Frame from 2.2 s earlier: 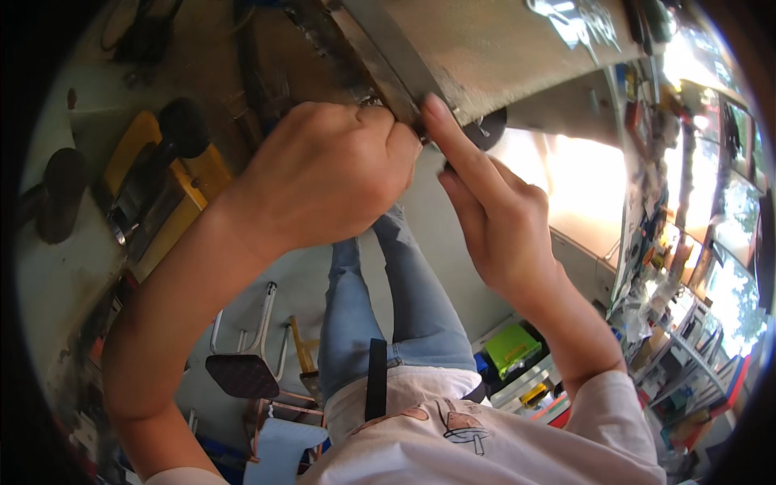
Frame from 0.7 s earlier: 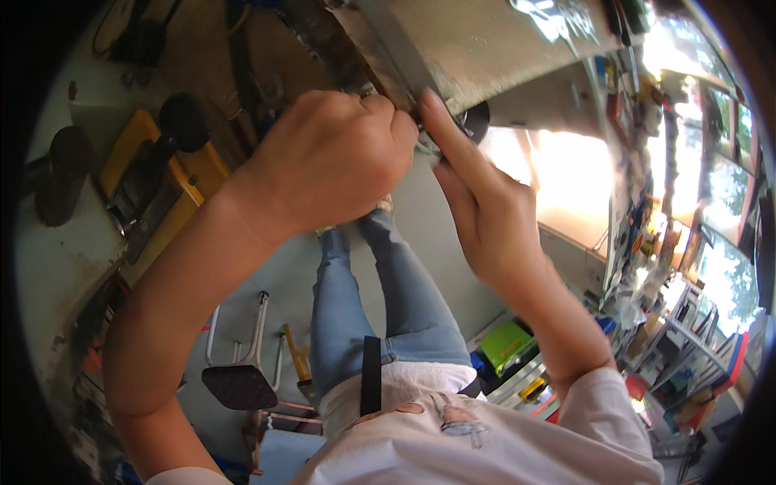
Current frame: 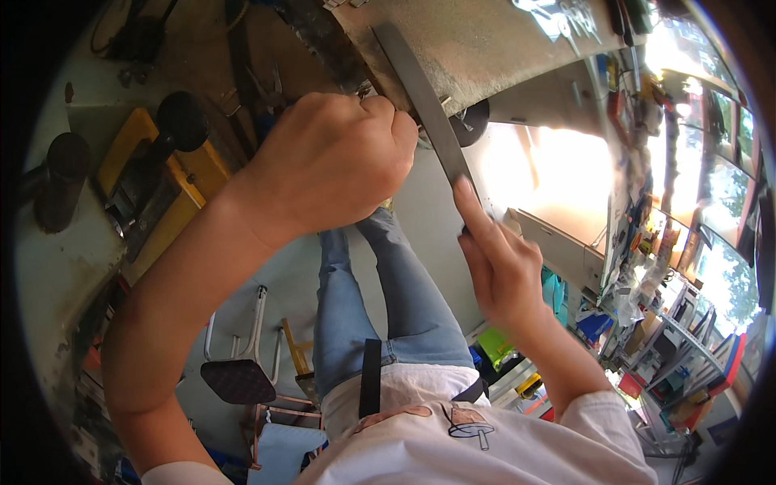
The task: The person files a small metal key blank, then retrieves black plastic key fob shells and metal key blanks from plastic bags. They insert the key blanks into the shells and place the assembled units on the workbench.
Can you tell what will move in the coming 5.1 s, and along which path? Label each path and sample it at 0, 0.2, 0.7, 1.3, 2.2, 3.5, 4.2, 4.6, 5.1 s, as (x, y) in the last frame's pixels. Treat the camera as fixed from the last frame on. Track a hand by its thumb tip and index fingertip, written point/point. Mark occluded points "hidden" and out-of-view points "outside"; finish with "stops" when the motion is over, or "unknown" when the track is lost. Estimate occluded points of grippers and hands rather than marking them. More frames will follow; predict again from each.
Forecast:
flat metal file with black handle: (444, 139) (430, 90) (431, 94) (486, 120) (419, 87) (596, 249) (576, 202) (555, 118) (443, 98)
small metal key blank: (444, 102) (438, 106) (422, 118) (424, 106) (411, 117) (554, 306) (477, 270) (400, 121) (415, 116)
left hand: (381, 145)/(371, 142) (385, 144)/(378, 139) (392, 139)/(377, 134) (390, 142)/(372, 141) (391, 155)/(372, 148) (547, 331)/(527, 338) (474, 294)/(469, 266) (396, 131)/(384, 127) (396, 138)/(394, 122)
right hand: (453, 229)/(450, 166) (446, 200)/(444, 129) (458, 194)/(450, 129) (481, 217)/(485, 155) (454, 189)/(443, 120) (590, 296)/(554, 213) (510, 253)/(527, 178) (509, 174)/(537, 112) (469, 184)/(462, 127)

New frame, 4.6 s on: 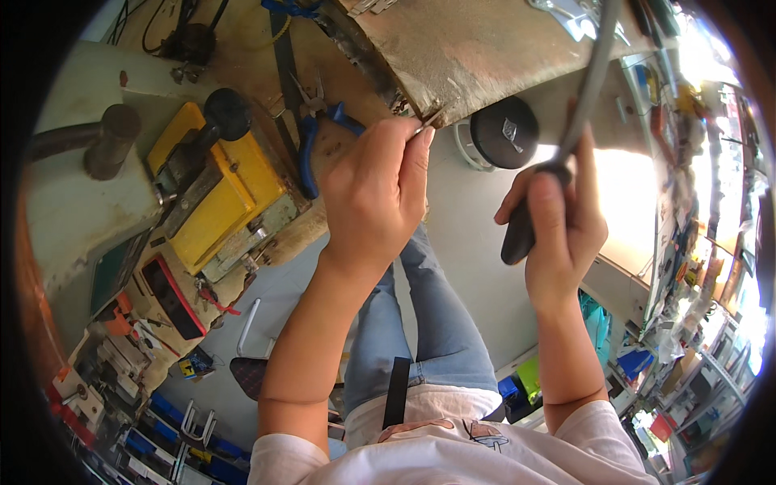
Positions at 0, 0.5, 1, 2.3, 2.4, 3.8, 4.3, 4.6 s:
flat metal file with black handle: (580, 115) (472, 103) (439, 86) (473, 131) (471, 154) (558, 185) (449, 103) (445, 96)
small metal key blank: (428, 122) (442, 117) (443, 121) (436, 122) (437, 121) (442, 110) (439, 124) (439, 122)
left hand: (424, 132)/(412, 128) (424, 139)/(420, 121) (418, 138)/(418, 126) (416, 139)/(412, 128) (415, 147)/(418, 134) (408, 143)/(404, 143) (409, 151)/(408, 150) (411, 154)/(408, 150)
right hand: (536, 174)/(563, 112) (501, 190)/(491, 131) (473, 175)/(465, 102) (490, 224)/(492, 158) (492, 238)/(488, 178) (545, 259)/(555, 206) (489, 196)/(478, 133) (475, 190)/(466, 121)

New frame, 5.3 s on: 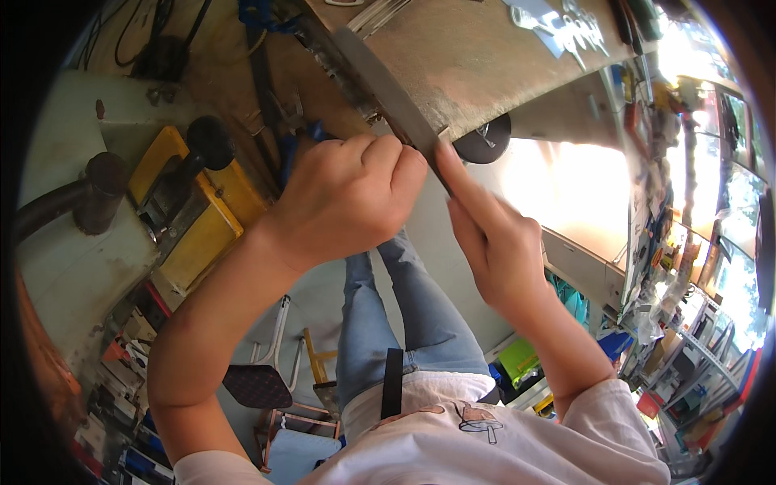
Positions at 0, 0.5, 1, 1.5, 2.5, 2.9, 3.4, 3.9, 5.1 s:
flat metal file with black handle: (422, 136) (434, 140) (472, 179) (447, 147) (419, 138) (429, 144) (472, 67) (368, 40) (606, 5)
small metal key blank: (441, 132) (422, 149) (429, 142) (427, 156) (440, 131) (423, 154) (285, 121) hidden hidden
key bunch with blue strap: (259, 15) (259, 15) (259, 15) (259, 15) (259, 15) (259, 15) (259, 15) hidden (595, 200)
left hand: (394, 173)/(387, 181) (395, 171)/(388, 176) (394, 166)/(394, 171) (397, 186)/(390, 183) (395, 176)/(393, 181) (396, 183)/(389, 184) (308, 143)/(310, 148) outside (638, 191)/(635, 198)
right hand: (453, 215)/(443, 155) (467, 220)/(463, 164) (490, 259)/(492, 209) (472, 224)/(464, 164) (457, 228)/(448, 168) (486, 226)/(476, 174) (569, 158)/(580, 92) (499, 36)/outside (626, 202)/(626, 210)

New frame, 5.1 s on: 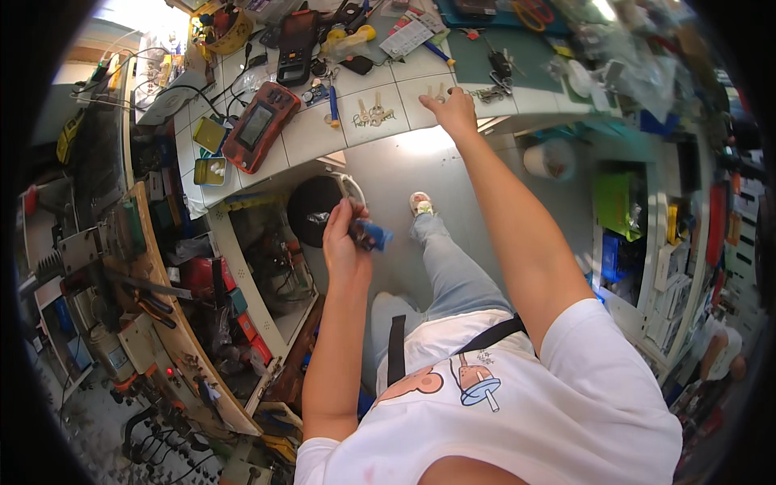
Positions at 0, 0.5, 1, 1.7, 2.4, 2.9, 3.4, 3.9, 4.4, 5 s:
key bunch with blue strap: (366, 230) (398, 173) hidden hidden hidden (360, 149) (604, 252) (650, 319) (711, 249) (705, 168)
single silver key: (438, 95) (430, 98) (425, 118) (402, 104) (422, 107) (542, 201) (622, 296) (660, 343) (692, 284) (711, 228)
small bunch of silver keys: (373, 115) (373, 115) (373, 115) (372, 116) (384, 118) (531, 200) (630, 286) (666, 341) (725, 265) (713, 214)
left hand: (338, 201)/(352, 203) (387, 121)/(398, 128) (417, 130)/(416, 140) (373, 121)/(359, 122) (383, 126)/(371, 120) (383, 129)/(378, 129) (622, 285)/(624, 276) (664, 342)/(662, 337) (721, 262)/(720, 255) (711, 210)/(710, 205)
right hand: (427, 103)/(451, 92) (428, 105)/(436, 97) (427, 118)/(417, 120) (391, 106)/(394, 99) (425, 107)/(429, 101) (422, 133)/(423, 133) (628, 292)/(623, 290) (660, 347)/(659, 345) (694, 329)/(691, 327) (713, 230)/(713, 228)

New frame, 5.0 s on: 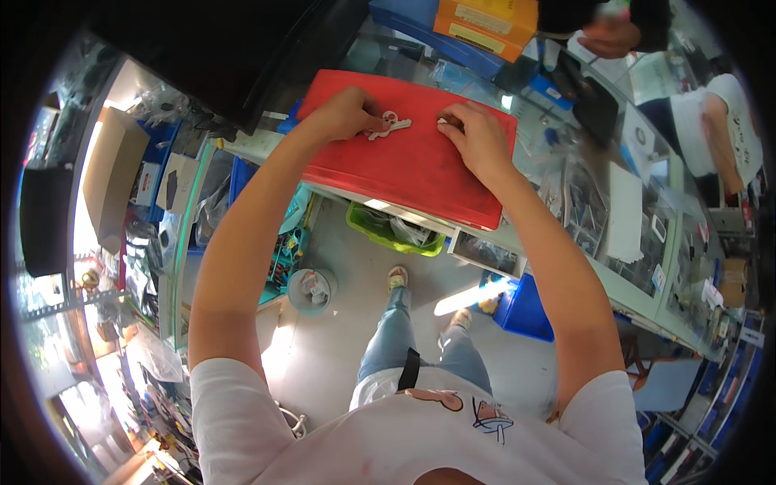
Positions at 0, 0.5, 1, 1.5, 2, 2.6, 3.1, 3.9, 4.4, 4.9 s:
key bunch with blue strap: (291, 120) (316, 113) (315, 110) hidden hidden hidden hidden hidden hidden hidden
single silver key: (444, 121) (450, 124) (459, 129) hidden hidden hidden hidden hidden hidden hidden
left hand: (383, 126)/(375, 121) (323, 88)/(341, 81) (310, 124)/(312, 109) (329, 458)/(331, 426) outside outside outside outside outside outside
right hand: (443, 127)/(443, 118) (427, 142)/(426, 119) (503, 181)/(500, 157) (326, 451)/(312, 441) outside outside outside outside outside outside

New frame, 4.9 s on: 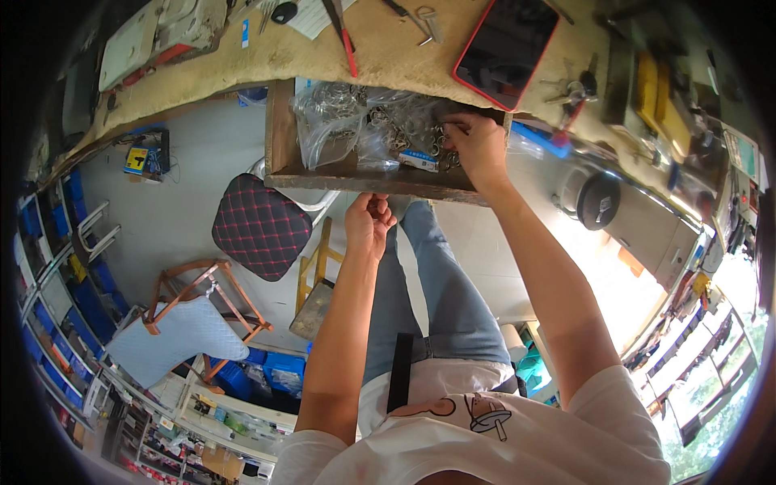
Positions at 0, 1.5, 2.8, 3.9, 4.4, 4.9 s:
yellow wooden stool with dark seat: (315, 295) hidden hidden (330, 257) (403, 250) (519, 249)
left hand: (370, 188)/(380, 197) (513, 452)/(500, 453) (523, 397)/(520, 393) (343, 277)/(342, 261) (420, 261)/(418, 253) (544, 262)/(543, 253)
right hand: (448, 126)/(446, 121) (498, 456)/(498, 457) (468, 478)/(469, 477) (519, 381)/(520, 378) (567, 379)/(572, 373) (612, 363)/(612, 364)

